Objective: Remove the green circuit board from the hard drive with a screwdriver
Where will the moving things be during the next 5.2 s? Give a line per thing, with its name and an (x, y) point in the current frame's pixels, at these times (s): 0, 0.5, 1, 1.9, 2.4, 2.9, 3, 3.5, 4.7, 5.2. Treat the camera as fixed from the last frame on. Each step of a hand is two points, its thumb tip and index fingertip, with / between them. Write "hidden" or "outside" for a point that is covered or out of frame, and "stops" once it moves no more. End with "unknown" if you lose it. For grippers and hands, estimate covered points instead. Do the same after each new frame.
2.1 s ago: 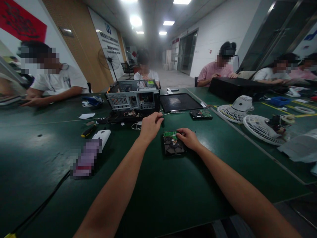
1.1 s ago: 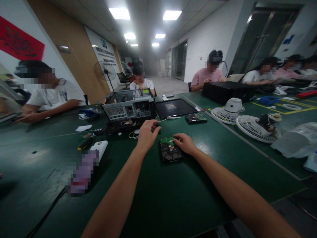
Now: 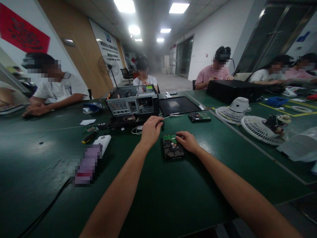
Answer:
right hand: (176, 137)/(176, 134) (176, 137)/(176, 134) (176, 137)/(176, 134) (176, 137)/(176, 133) (175, 145)/(174, 139) (178, 158)/(173, 138) (177, 157)/(172, 137) (177, 153)/(174, 137) (175, 143)/(175, 142) (175, 136)/(176, 138)

